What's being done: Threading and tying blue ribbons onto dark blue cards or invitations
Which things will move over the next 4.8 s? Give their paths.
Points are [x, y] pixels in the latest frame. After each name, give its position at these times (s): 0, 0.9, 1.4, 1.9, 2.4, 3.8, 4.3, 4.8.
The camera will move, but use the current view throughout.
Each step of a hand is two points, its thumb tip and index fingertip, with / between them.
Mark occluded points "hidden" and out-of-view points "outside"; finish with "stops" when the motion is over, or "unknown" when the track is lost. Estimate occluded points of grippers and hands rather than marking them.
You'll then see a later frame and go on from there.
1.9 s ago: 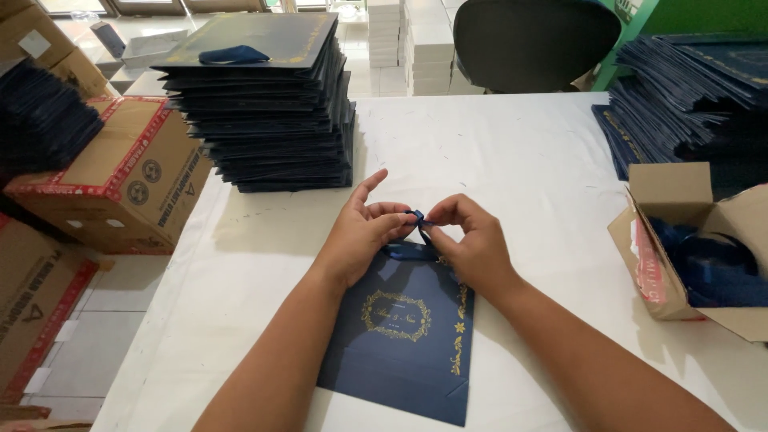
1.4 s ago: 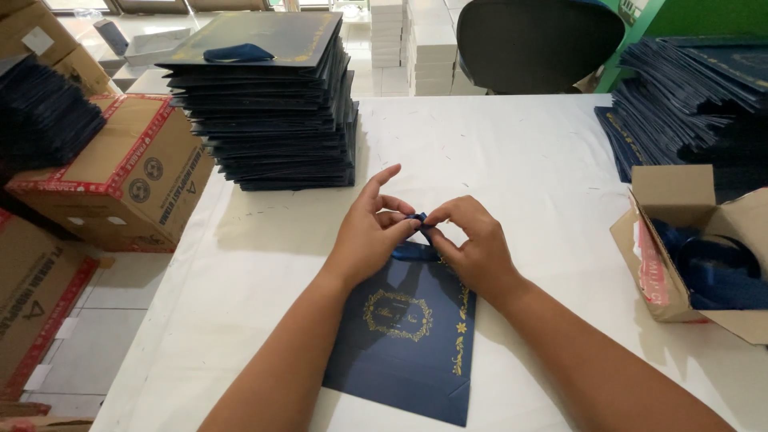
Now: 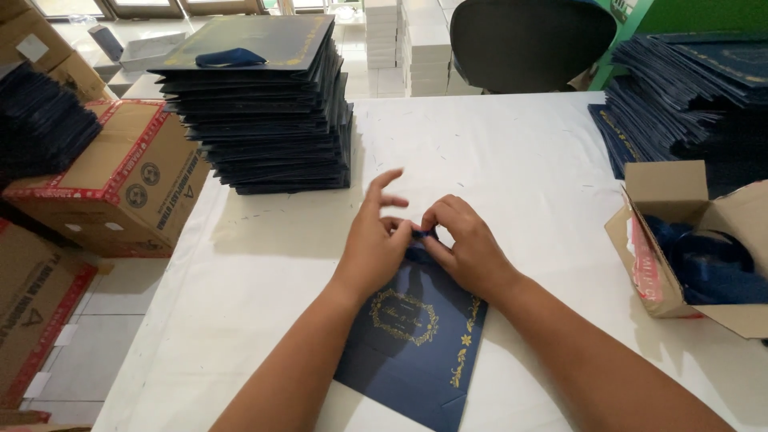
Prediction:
blue satin ribbon: [420, 240] [425, 240] [424, 243] [416, 239] [419, 239] [434, 219] [429, 222] [428, 228]
left hand: [404, 225]/[396, 169] [420, 225]/[421, 222] [413, 231]/[417, 232] [408, 213]/[412, 217] [414, 210]/[417, 213] [428, 233]/[433, 230] [427, 240]/[429, 233] [425, 213]/[424, 199]
right hand: [425, 236]/[425, 231] [425, 232]/[432, 225] [424, 238]/[432, 229] [425, 226]/[419, 219] [427, 225]/[419, 228] [433, 213]/[431, 212] [429, 215]/[436, 213] [436, 209]/[435, 214]

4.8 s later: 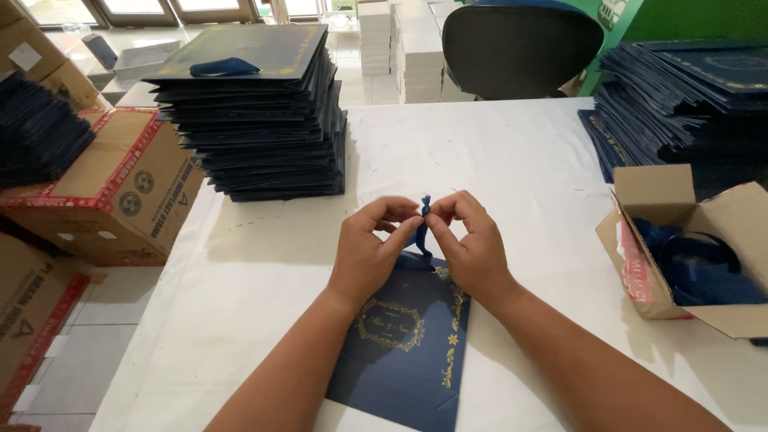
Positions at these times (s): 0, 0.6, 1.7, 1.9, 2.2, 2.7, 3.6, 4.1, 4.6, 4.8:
left hand: [419, 218]/[418, 204] [416, 223]/[423, 212] [415, 228]/[420, 217] [420, 231]/[422, 220] [417, 232]/[418, 221] [417, 227]/[423, 219] [418, 229]/[420, 223] [421, 226]/[423, 220] stops
right hand: [430, 214]/[429, 219] [428, 223]/[420, 217] [428, 227]/[427, 222] [425, 229]/[426, 224] [423, 232]/[424, 228] [425, 230]/[426, 229] [429, 231]/[427, 233] [429, 225]/[427, 226] [429, 225]/[427, 223] [423, 228]/[431, 213]

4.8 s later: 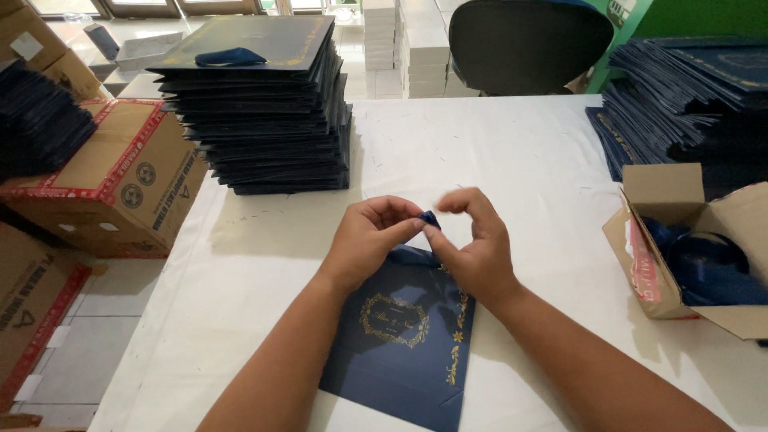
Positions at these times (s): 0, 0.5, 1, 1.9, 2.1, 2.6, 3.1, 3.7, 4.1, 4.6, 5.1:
dark blue paper bag with gold print: [396, 332] [396, 332] [396, 332] [396, 332] [396, 332] [396, 332] [396, 332] [456, 304] [546, 382] [537, 387] [532, 343]
blue satin ribbon: [427, 235] [422, 239] [423, 248] [425, 247] [425, 246] [443, 233] [442, 233] [577, 153] [614, 390] [529, 418] [518, 351]
left hand: [425, 225]/[425, 213] [415, 216]/[418, 203] [415, 213]/[413, 181] [422, 209]/[421, 207] [419, 202]/[428, 192] [445, 227]/[446, 230] [444, 228]/[446, 229] [428, 237]/[412, 212] [487, 367]/[469, 391] outside/[483, 368] outside/[471, 314]
right hand: [429, 224]/[437, 209] [429, 220]/[427, 215] [431, 216]/[424, 217] [431, 213]/[422, 216] [435, 211]/[428, 214] [442, 205]/[445, 204] [448, 202]/[449, 197] [656, 98]/[692, 107] [675, 281]/[651, 298] [603, 422]/[548, 383] outside/[585, 406]

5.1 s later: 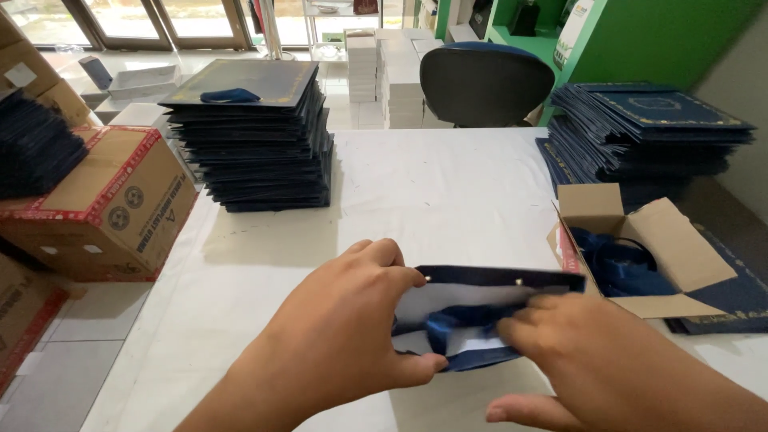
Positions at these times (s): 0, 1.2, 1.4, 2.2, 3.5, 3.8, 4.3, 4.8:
dark blue paper bag with gold print: [474, 317] [476, 318] [478, 311] [459, 289] [421, 331] [417, 326] [414, 328] [419, 334]
blue satin ribbon: [462, 322] [467, 361] [458, 343] [421, 223] hidden hidden hidden hidden
blue satin ribbon strip: hidden hidden hidden hidden hidden [633, 256] [732, 159] [413, 288]
left hand: [440, 367]/[420, 287] [453, 373]/[412, 329] [454, 368]/[406, 317] [412, 235]/[390, 187] [416, 324]/[419, 262] [411, 323]/[417, 262] [410, 324]/[416, 262] [420, 301]/[395, 214]
right hand: [483, 413]/[515, 364] [442, 411]/[471, 361] [445, 414]/[475, 349] [595, 312]/[661, 262] [617, 254]/[620, 225] [644, 253]/[639, 249] outside [421, 266]/[407, 261]

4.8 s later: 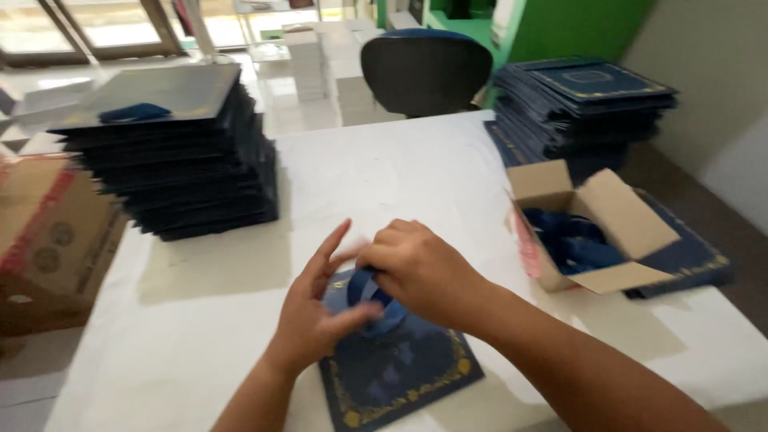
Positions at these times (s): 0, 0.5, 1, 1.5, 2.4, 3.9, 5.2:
blue satin ribbon strip: [374, 300] [419, 234] [444, 239] [434, 228] [450, 244] [445, 240] [444, 239]
left hand: [382, 314]/[345, 224] [352, 271]/[355, 277] [373, 297]/[365, 313] [380, 302]/[377, 308] [367, 282]/[368, 274] [366, 281]/[369, 283] [368, 287]/[372, 287]
right hand: [380, 275]/[365, 272] [430, 194]/[471, 175] [373, 293]/[358, 259] [373, 298]/[356, 262] [383, 284]/[374, 277] [383, 286]/[379, 289] [384, 290]/[378, 291]

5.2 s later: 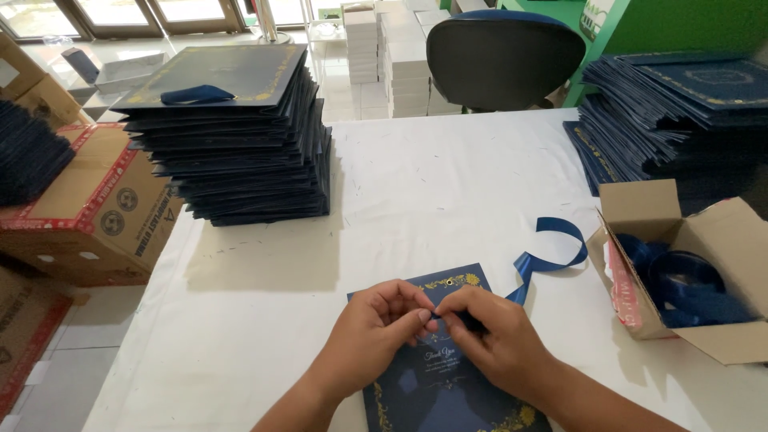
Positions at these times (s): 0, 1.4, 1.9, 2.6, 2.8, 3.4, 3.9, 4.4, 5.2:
dark blue paper bag with gold print: [442, 358] [442, 358] [444, 358] [443, 384] [438, 385] [440, 388] [436, 387] [433, 390] [437, 386]
blue satin ribbon strip: [526, 266] [526, 261] [517, 251] [514, 263] [511, 264] [512, 263] [510, 262] [513, 283] [433, 268]
left hand: [429, 310]/[434, 311] [432, 311]/[433, 326] [434, 293]/[430, 260] [417, 304]/[432, 320] [412, 305]/[437, 319] [429, 318]/[440, 314] [432, 316]/[434, 318] [376, 257]/[383, 256] [442, 278]/[420, 301]
right hand: [447, 315]/[438, 315] [442, 325]/[441, 314] [457, 303]/[457, 299] [445, 318]/[449, 320] [446, 321]/[450, 323] [449, 322]/[454, 322] [440, 324]/[449, 329] [426, 347]/[443, 308] [461, 293]/[448, 265]

